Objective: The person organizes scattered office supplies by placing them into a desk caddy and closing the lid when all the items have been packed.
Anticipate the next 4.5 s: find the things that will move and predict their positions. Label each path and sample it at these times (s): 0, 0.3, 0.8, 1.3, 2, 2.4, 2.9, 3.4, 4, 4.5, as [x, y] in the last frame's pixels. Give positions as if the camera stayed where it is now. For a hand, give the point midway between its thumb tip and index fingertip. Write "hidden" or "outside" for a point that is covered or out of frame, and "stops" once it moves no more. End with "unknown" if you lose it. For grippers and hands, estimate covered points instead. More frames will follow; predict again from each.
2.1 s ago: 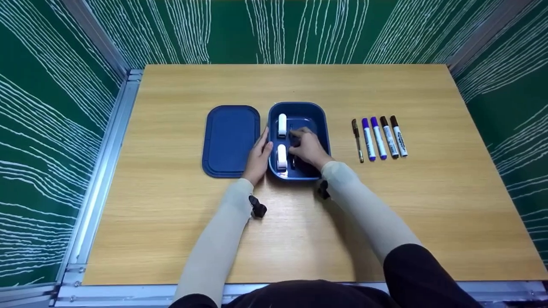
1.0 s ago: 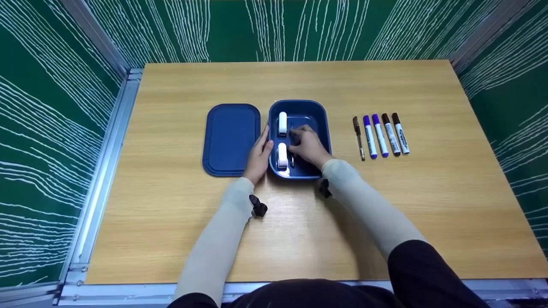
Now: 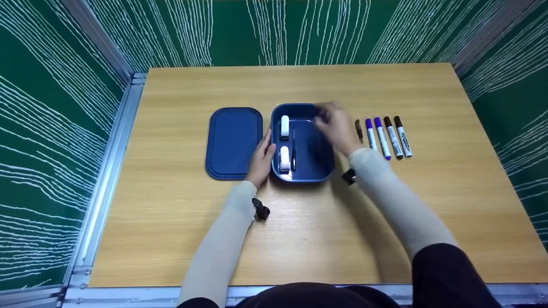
black-capped pen: [360, 139] [360, 139] [360, 139] [360, 140] [357, 142] [357, 143] [352, 143] [348, 139] [341, 134] [335, 134]
right hand: [327, 111] [362, 104] [373, 123] [370, 131] [367, 134] [366, 135] [364, 134] [358, 131] [351, 127] [344, 128]

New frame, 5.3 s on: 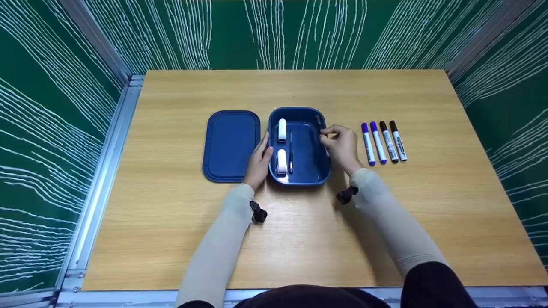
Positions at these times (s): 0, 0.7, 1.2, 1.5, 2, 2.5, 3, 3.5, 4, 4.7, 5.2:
black-capped pen: [325, 138] [312, 137] [307, 140] [305, 142] [299, 146] [298, 148] [298, 149] [297, 150] stops
right hand: [331, 132] [321, 133] [316, 137] [315, 138] [309, 142] [309, 142] [308, 145] [307, 147] stops

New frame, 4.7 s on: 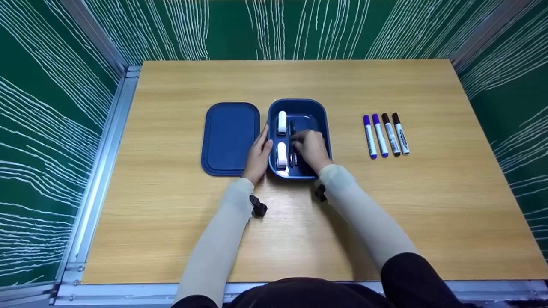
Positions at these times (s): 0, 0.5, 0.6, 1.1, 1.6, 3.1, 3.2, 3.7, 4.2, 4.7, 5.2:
right hand: [304, 138] [303, 138] [303, 138] [302, 137] [302, 127] [376, 121] [376, 123] [377, 127] [376, 126] [373, 127] [372, 128]

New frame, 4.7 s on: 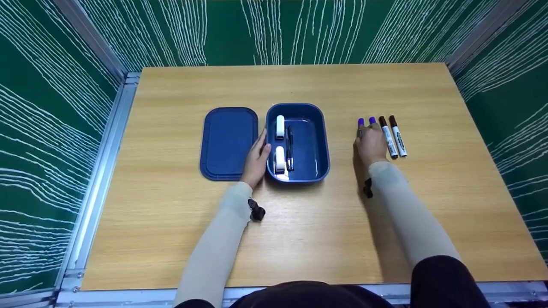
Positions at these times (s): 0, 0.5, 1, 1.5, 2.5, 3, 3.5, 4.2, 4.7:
white marker with purple cap: [362, 139] [361, 140] [360, 141] [359, 140] [355, 136] [354, 136] [348, 132] [334, 132] [325, 133]
right hand: [370, 130] [369, 132] [367, 135] [368, 133] [365, 128] [364, 127] [357, 128] [345, 126] [335, 127]

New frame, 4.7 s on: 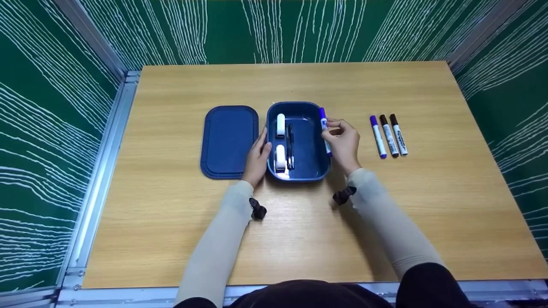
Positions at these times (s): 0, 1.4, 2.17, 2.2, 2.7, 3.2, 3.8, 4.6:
white marker with purple cap: [325, 132] [307, 136] [301, 138] [301, 139] [300, 140] [299, 142] [298, 143] [296, 146]
right hand: [335, 126] [317, 132] [311, 136] [311, 136] [310, 138] [308, 138] [308, 139] [307, 142]

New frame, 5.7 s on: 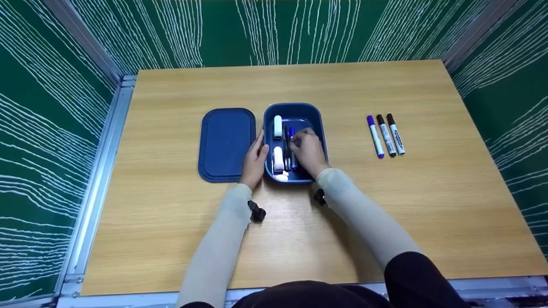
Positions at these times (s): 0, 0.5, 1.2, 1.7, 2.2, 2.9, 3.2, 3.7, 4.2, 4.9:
white marker with purple cap: [375, 137] [375, 137] [375, 137] [374, 136] [374, 137] [374, 137] [373, 138] [370, 138] [368, 137] [362, 133]
right hand: [302, 142] [320, 120] [380, 119] [383, 126] [383, 129] [382, 131] [382, 131] [379, 131] [376, 131] [372, 127]

